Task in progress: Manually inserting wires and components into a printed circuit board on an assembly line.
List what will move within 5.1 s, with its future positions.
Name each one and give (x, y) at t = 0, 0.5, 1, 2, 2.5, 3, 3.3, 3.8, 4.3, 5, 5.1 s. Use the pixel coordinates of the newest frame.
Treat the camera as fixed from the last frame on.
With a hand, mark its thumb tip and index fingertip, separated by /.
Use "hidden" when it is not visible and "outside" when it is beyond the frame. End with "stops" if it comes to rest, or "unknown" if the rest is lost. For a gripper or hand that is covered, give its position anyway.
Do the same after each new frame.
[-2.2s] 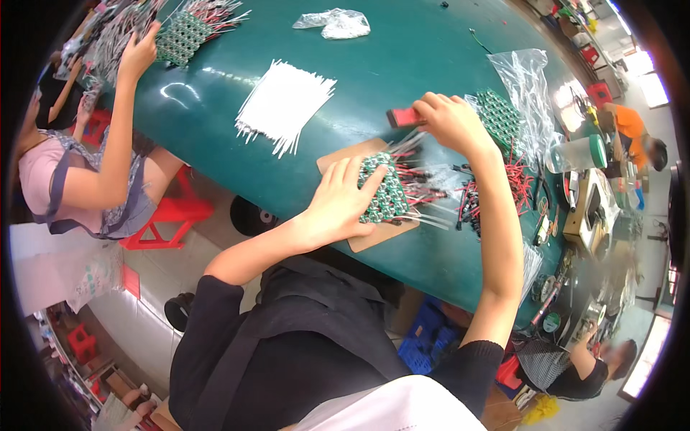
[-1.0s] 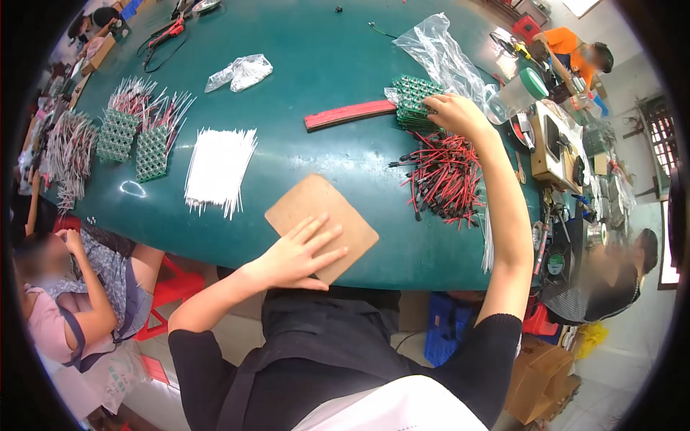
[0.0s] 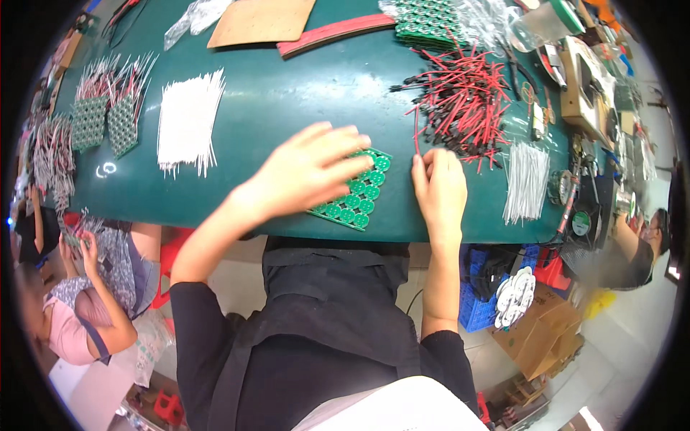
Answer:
green circuit panel: (350, 190) (336, 187) stops
red wire with black connector: (416, 135) (287, 185) (282, 178) (282, 156) (292, 130) (286, 129) stops
red wire with black connector: hidden hidden hidden (437, 134) (387, 152) (304, 175) (289, 157) (299, 160) (302, 165) (304, 165) (307, 159)
left hand: (342, 183)/(363, 159) (314, 192)/(317, 177) (320, 193)/(319, 178) (304, 160)/(303, 153) (313, 157)/(305, 150) (324, 176)/(328, 167) (317, 164)/(315, 156) stops
right hand: (417, 157)/(429, 162) (349, 209)/(355, 194) (336, 197)/(342, 185) (433, 155)/(442, 157) (396, 188)/(401, 194) (389, 189)/(390, 193) (426, 149)/(438, 153) (425, 168)/(433, 169) stops

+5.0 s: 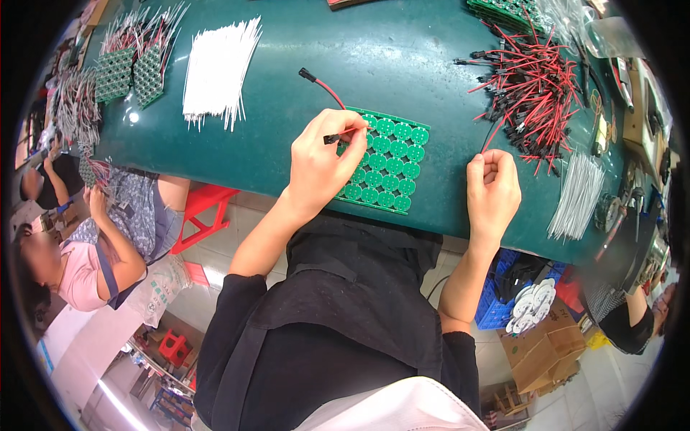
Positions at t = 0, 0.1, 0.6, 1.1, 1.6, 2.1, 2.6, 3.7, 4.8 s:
red wire with black connector: (345, 134) (350, 127) (359, 89) stops
red wire with black connector: (492, 137) (492, 137) (418, 186) (369, 122) (359, 122) (367, 122) (383, 93) stops
red wire with black connector: hidden hidden hidden (514, 105) (505, 128) (500, 132) (467, 151) (378, 135) (384, 148)
left hand: (360, 130)/(359, 126) (364, 131)/(363, 125) (388, 156)/(402, 149) (387, 137)/(379, 124) (380, 133)/(374, 124) (379, 132)/(374, 125) (391, 129)/(381, 123) (395, 136)/(391, 126) (392, 139)/(389, 135)
right hand: (477, 157)/(484, 161) (477, 156)/(484, 162) (417, 202)/(420, 212) (502, 115)/(514, 118) (486, 150)/(493, 156) (478, 154)/(486, 160) (453, 176)/(456, 184) (507, 151)/(502, 122) (514, 158)/(522, 149)

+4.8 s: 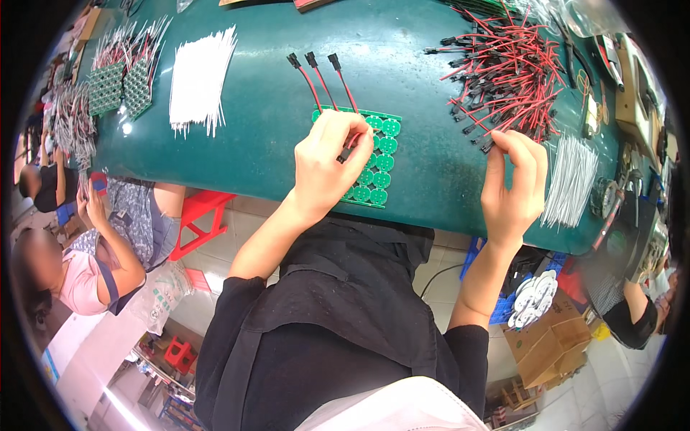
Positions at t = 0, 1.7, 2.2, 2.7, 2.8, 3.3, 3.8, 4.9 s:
red wire with black connector: (353, 141) (329, 82) stops
red wire with black connector: (501, 129) (377, 123) (377, 122) (379, 132) (385, 122) (368, 81) stops
small bunch of white wires: hidden hidden hidden hidden hidden hidden (203, 92) (191, 108)
small bunch of gray wires: hidden hidden hidden hidden hidden (563, 182) (577, 187) (487, 167)
left hand: (366, 133)/(362, 129) (389, 132)/(385, 124) (388, 133)/(384, 127) (391, 135)/(387, 132) (396, 134)/(391, 130) (383, 123)/(377, 120) (211, 89)/(207, 89) (209, 112)/(211, 102)
right hand: (492, 142)/(498, 132) (452, 164)/(455, 163) (449, 163)/(452, 162) (450, 164)/(453, 163) (453, 165)/(456, 165) (562, 187)/(569, 189) (580, 192)/(585, 192) (463, 157)/(465, 151)

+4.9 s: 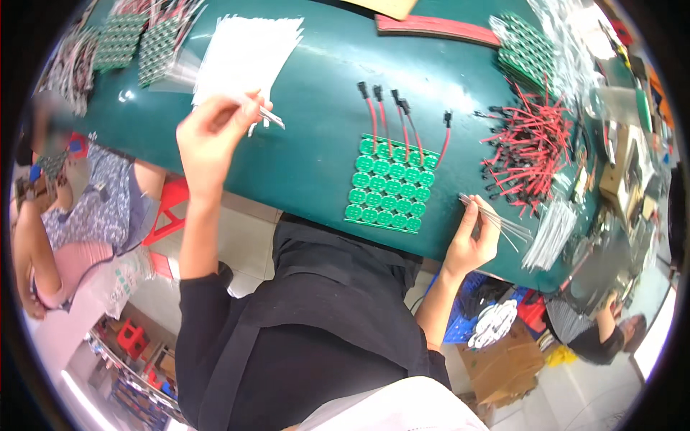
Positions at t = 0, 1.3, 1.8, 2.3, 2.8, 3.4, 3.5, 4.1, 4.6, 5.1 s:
small bunch of white wires: (232, 99) (337, 135) (376, 127) (350, 145) (352, 144) (390, 129) (383, 133) (373, 155) (411, 141) (386, 160)
small bunch of gray wires: (496, 220) (403, 150) (438, 160) (427, 152) (458, 166) (451, 166) (450, 166) (446, 163) (469, 175) (462, 172)
left hand: (254, 110)/(256, 98) (352, 153)/(351, 144) (354, 158)/(357, 144) (368, 164)/(371, 153) (369, 159)/(369, 151) (371, 160)/(375, 146) (373, 159)/(377, 145) (386, 162)/(384, 156) (393, 164)/(393, 151) (402, 168)/(399, 159)
right hand: (478, 207)/(480, 203) (376, 157)/(384, 145) (394, 162)/(403, 157) (393, 161)/(402, 155) (412, 166)/(421, 161) (409, 163)/(417, 161) (409, 162)/(416, 161) (406, 163)/(417, 154) (425, 169)/(433, 164) (422, 168)/(432, 164)

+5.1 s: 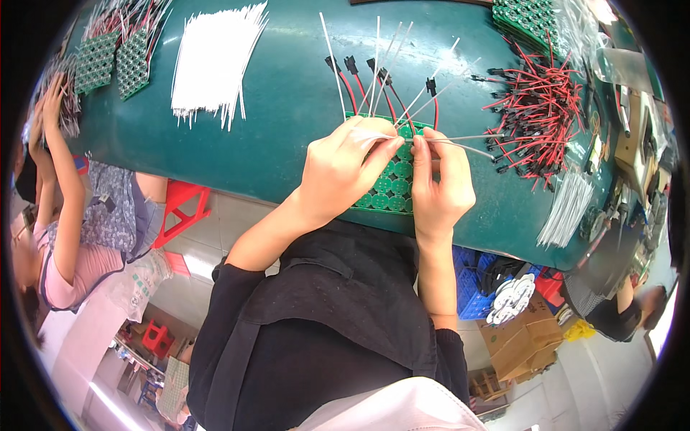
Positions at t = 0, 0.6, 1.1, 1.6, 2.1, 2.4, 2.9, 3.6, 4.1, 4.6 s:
small bunch of white wires: (375, 135) (415, 110) (401, 138) (392, 134) (354, 102) hidden hidden hidden hidden hidden
small bunch of gray wires: (459, 142) (479, 138) (461, 138) (480, 112) stops
red wire with black connector: hidden hidden hidden hidden hidden (511, 154) (449, 252) (416, 159) (420, 159) (417, 153)
red wire with black connector: hidden hidden hidden hidden hidden hidden hidden (504, 132) (506, 140) (535, 178)
left hand: (394, 142)/(390, 133) (396, 141)/(394, 127) (410, 146)/(412, 133) (409, 141)/(409, 133) (384, 152)/(384, 110) (235, 112)/(216, 78) (427, 212)/(446, 207) (416, 156)/(413, 148) stops
right hand: (418, 140)/(428, 135) (434, 143)/(446, 132) (432, 140)/(442, 133) (468, 147)/(478, 137) (508, 159)/(513, 154) (497, 170)/(507, 161) (427, 270)/(448, 256) (501, 159)/(500, 135) (500, 162)/(498, 145) (523, 179)/(536, 165)

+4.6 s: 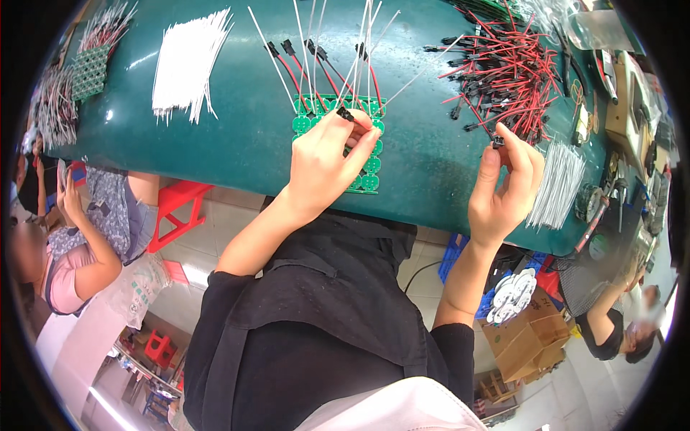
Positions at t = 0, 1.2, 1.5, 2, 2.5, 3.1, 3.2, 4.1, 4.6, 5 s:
red wire with black connector: (357, 121) (362, 105) stops
red wire with black connector: (499, 137) (405, 153) (323, 123) (335, 126) (340, 131) (353, 100) stops
red wire with black connector: hidden hidden (501, 119) (510, 139) (495, 152) (410, 162) (384, 159) (307, 133) (321, 127) (337, 92)
red wire with black connector: hidden hidden (469, 130) (469, 130) (469, 130) (469, 130) (469, 130) (470, 125) (474, 128) (451, 177)
left hand: (374, 133)/(363, 129) (390, 183)/(392, 167) (354, 136)/(355, 126) (355, 134)/(353, 123) (355, 133)/(352, 125) (364, 133)/(348, 119) (372, 157)/(360, 134) (334, 132)/(330, 122) (340, 128)/(332, 121) (346, 129)/(332, 117)
right hand: (489, 143)/(500, 124) (416, 145)/(420, 121) (483, 133)/(491, 122) (499, 144)/(506, 141) (477, 149)/(474, 150) (437, 178)/(433, 166) (415, 180)/(417, 171) (485, 150)/(492, 150) (487, 154)/(493, 156) (480, 196)/(490, 191)

